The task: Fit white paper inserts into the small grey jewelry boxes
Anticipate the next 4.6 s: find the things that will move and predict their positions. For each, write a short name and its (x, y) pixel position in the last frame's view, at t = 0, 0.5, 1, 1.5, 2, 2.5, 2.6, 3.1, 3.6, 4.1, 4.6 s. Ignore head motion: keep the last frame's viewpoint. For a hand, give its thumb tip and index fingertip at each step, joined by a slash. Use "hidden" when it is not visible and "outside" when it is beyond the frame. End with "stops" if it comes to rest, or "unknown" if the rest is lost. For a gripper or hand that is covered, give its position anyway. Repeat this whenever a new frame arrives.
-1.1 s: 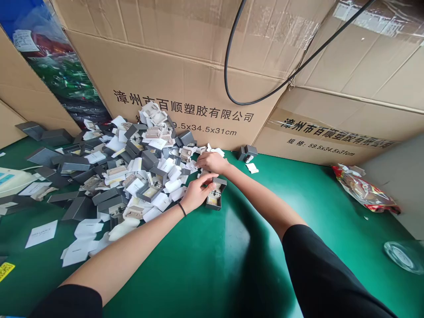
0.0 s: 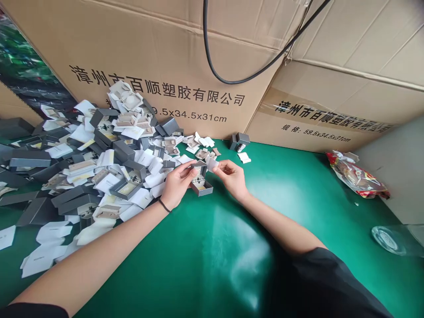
white folded paper insert: (211, 163) (201, 178) (201, 179) (201, 181) stops
left hand: (197, 170)/(195, 161) (201, 172)/(200, 164) (203, 174)/(202, 166) (203, 175)/(202, 167) (202, 173)/(201, 167) (199, 171)/(198, 164) (199, 170)/(198, 164) (198, 169)/(197, 163) (197, 168)/(200, 164) (200, 173)/(202, 163) (200, 174)/(202, 164)
right hand: (215, 168)/(217, 168) (202, 184)/(201, 185) (204, 185)/(203, 189) (204, 188)/(203, 192) (208, 189)/(204, 193) (209, 187)/(201, 187) (209, 184)/(201, 182) (210, 184)/(201, 175) (208, 183)/(201, 176) (203, 184)/(203, 179) (200, 185)/(204, 181)

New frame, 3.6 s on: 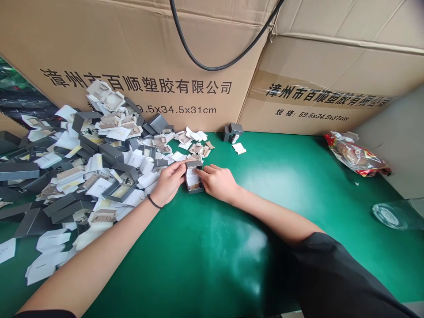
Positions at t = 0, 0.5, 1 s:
right hand: (202, 178)/(195, 172) (197, 180)/(197, 174) (194, 182)/(198, 177)

